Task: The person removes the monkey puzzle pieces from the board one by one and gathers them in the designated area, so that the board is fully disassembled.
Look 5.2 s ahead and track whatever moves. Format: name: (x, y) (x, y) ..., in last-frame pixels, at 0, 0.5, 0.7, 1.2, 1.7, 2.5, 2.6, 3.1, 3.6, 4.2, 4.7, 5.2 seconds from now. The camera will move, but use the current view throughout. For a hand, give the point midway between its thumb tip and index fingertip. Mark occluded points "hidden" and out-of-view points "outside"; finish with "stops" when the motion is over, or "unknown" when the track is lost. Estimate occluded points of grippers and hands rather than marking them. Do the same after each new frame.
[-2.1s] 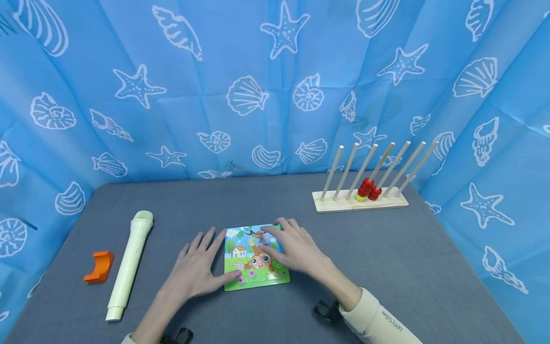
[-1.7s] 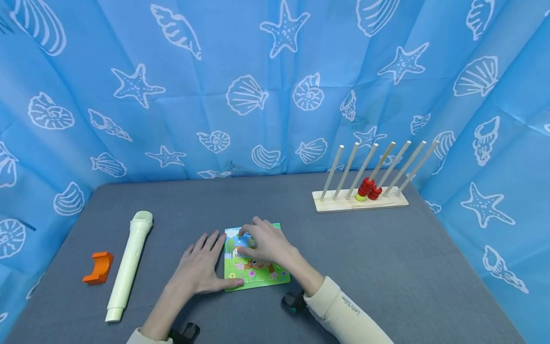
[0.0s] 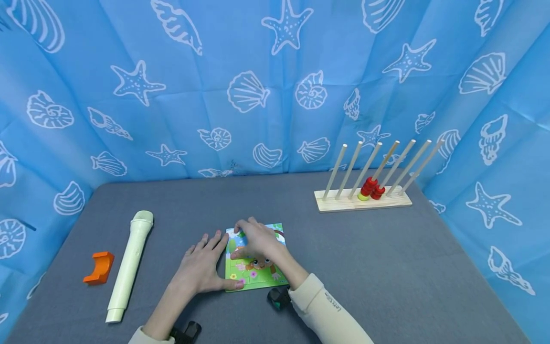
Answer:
jigsaw piece with sky and treetop: (238, 240) (239, 240) (239, 239) (241, 238) (244, 237) (249, 234) (250, 232) (278, 230) (302, 230) (313, 232) stops
right hand: (237, 245) (237, 245) (237, 245) (238, 244) (244, 240) (251, 233) (254, 232) (283, 230) (308, 231) (319, 233) (317, 232) (298, 231)

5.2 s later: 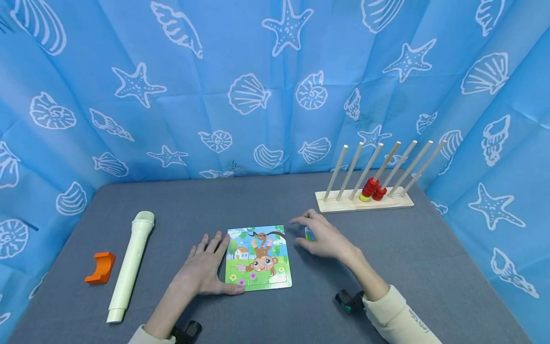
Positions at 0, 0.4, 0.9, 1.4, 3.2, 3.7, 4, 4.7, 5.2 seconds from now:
jigsaw piece with monkey tail: (258, 239) (258, 239) (258, 239) (258, 239) (258, 238) (258, 238) (259, 237) (271, 235) (295, 234)
right hand: (299, 232) (279, 236) (256, 240) (251, 245) (255, 239) (256, 240) (257, 240) (273, 236) (297, 236)

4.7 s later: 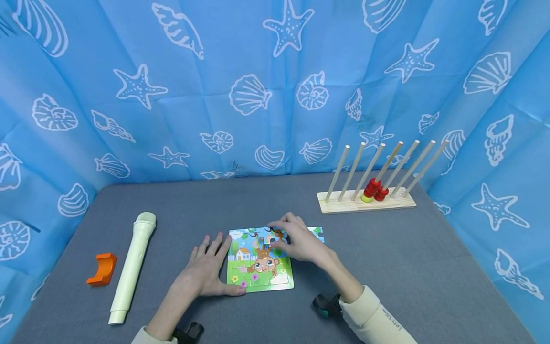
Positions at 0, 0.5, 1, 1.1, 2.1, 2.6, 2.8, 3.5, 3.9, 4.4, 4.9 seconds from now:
jigsaw piece with monkey tail: (272, 236) (296, 235) (315, 235) (323, 235) (341, 233) stops
right hand: (274, 237) (299, 237) (316, 235) (323, 235) (342, 234) (340, 231) (333, 230) (302, 237) (287, 243) (278, 249) (276, 250)

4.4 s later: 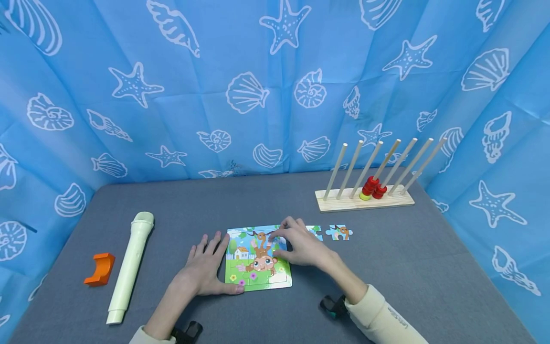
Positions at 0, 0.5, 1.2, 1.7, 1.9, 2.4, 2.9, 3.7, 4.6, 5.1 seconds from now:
jigsaw piece with curved branch: (275, 239) (275, 239) (275, 239) (275, 238) (274, 238) (275, 238) (275, 236) (276, 235) (295, 234) (330, 231)
right hand: (276, 248) (274, 248) (273, 248) (272, 241) (272, 240) (273, 241) (277, 237) (277, 234) (301, 233) (335, 230)

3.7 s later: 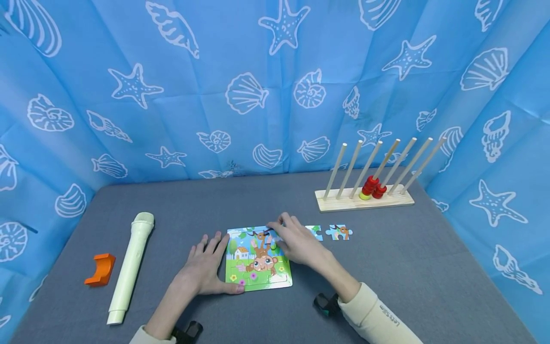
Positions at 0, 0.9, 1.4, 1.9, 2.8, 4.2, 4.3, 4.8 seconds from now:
jigsaw piece with curved branch: (276, 235) (295, 234) (330, 231) (363, 229) stops
right hand: (277, 234) (301, 233) (335, 230) (365, 229) (367, 232) (304, 229) (298, 231) (264, 245)

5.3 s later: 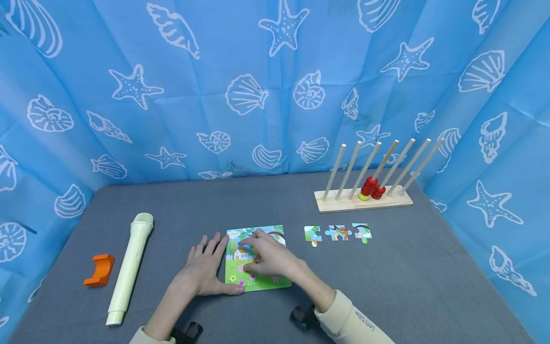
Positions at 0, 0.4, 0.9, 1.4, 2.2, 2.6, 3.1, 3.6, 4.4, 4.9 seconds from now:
jigsaw piece with house: (240, 256) (240, 256) (240, 256) (240, 257) (241, 257) (242, 257) (246, 257) (257, 252) (306, 250) (315, 255)
right hand: (246, 257) (244, 261) (243, 265) (243, 264) (241, 261) (242, 257) (245, 261) (260, 255) (310, 254) (319, 259)

